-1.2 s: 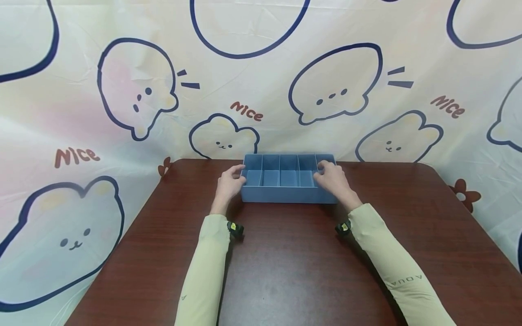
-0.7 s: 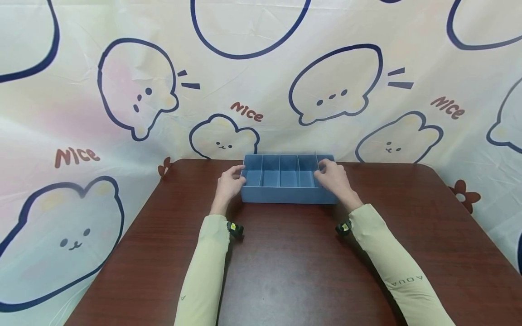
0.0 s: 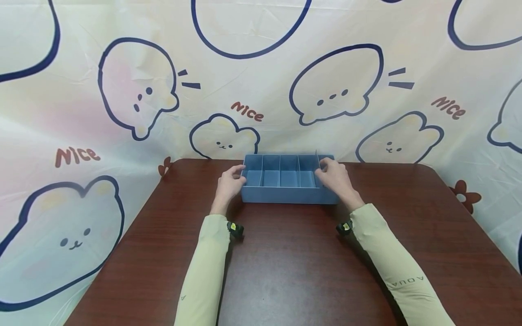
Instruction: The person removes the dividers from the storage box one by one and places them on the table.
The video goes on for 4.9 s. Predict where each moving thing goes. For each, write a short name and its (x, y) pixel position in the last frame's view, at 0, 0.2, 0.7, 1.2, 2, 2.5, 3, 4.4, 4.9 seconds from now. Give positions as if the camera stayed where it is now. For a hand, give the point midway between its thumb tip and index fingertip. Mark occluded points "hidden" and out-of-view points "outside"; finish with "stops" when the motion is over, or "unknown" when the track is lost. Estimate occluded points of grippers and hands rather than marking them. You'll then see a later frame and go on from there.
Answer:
right hand: (314, 166) (315, 166) (315, 164) (315, 162) (317, 158) (319, 157) (322, 154) (321, 152) (327, 153)

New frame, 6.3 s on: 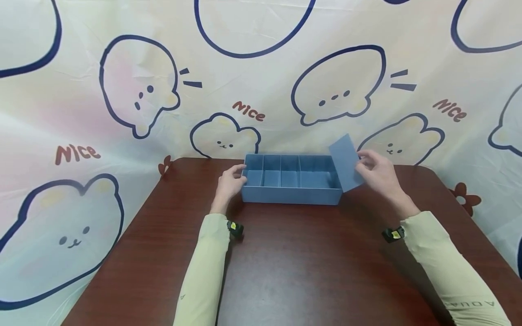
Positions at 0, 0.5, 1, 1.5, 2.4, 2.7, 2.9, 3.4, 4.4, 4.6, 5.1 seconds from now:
blue plastic divider: (347, 163) (358, 167) (369, 171) (377, 177) (390, 191) (394, 194) (397, 198) (399, 203) (405, 215) stops
right hand: (352, 158) (364, 162) (376, 166) (385, 173) (397, 185) (400, 189) (402, 192) (404, 197) (415, 214) (413, 217) (410, 221)

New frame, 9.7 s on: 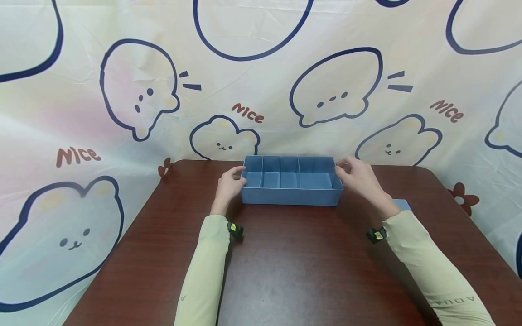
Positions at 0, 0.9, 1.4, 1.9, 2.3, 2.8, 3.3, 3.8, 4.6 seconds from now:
right hand: (331, 167) (313, 167) (308, 168) (302, 168) (298, 167) (294, 167) (293, 169) stops

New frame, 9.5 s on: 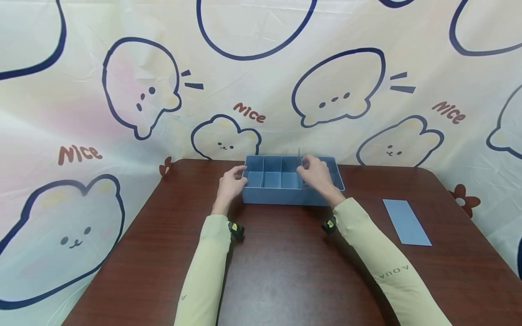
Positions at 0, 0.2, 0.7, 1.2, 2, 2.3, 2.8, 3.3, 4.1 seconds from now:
blue plastic divider: (300, 165) (301, 164) (301, 163) (301, 163) (303, 162) (306, 160) (309, 156) (313, 158) (319, 161)
right hand: (296, 164) (296, 163) (297, 162) (297, 159) (301, 154) (305, 150) (309, 149) (315, 152) (324, 157)

